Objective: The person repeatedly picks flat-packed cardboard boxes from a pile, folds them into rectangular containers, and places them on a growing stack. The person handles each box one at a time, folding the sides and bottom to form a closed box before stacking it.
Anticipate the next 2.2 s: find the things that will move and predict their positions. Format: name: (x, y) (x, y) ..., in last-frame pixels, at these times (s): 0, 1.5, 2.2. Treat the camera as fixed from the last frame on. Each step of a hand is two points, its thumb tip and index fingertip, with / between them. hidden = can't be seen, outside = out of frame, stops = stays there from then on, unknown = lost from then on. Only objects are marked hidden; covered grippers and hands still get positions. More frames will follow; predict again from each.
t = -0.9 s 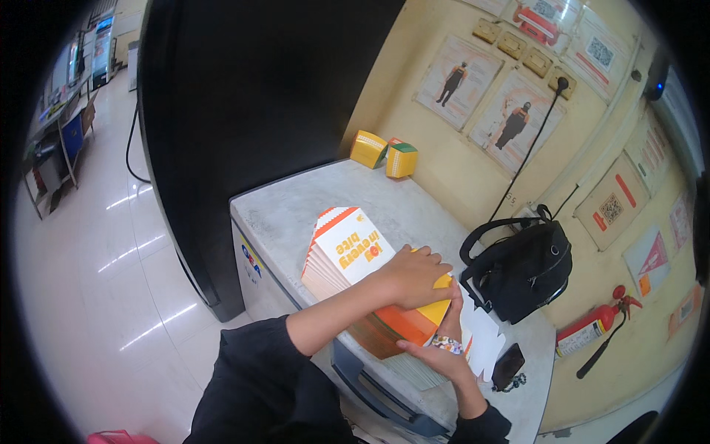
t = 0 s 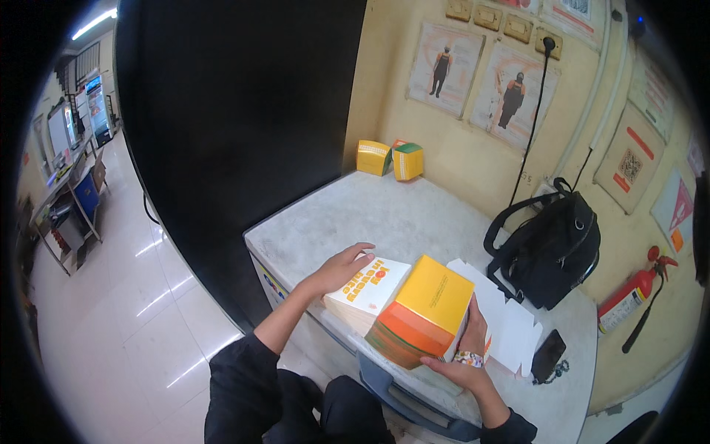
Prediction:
stack of nested yellow-and-white boxes: (399, 304) (397, 286) (411, 317)
yellow, green and white folded box: (374, 158) (429, 140) (541, 371)
left hand: (372, 256)/(373, 252) (408, 165)/(410, 159) outside/(503, 394)
right hand: (419, 361)/(472, 298) (426, 346)/(468, 300) (587, 427)/(587, 337)

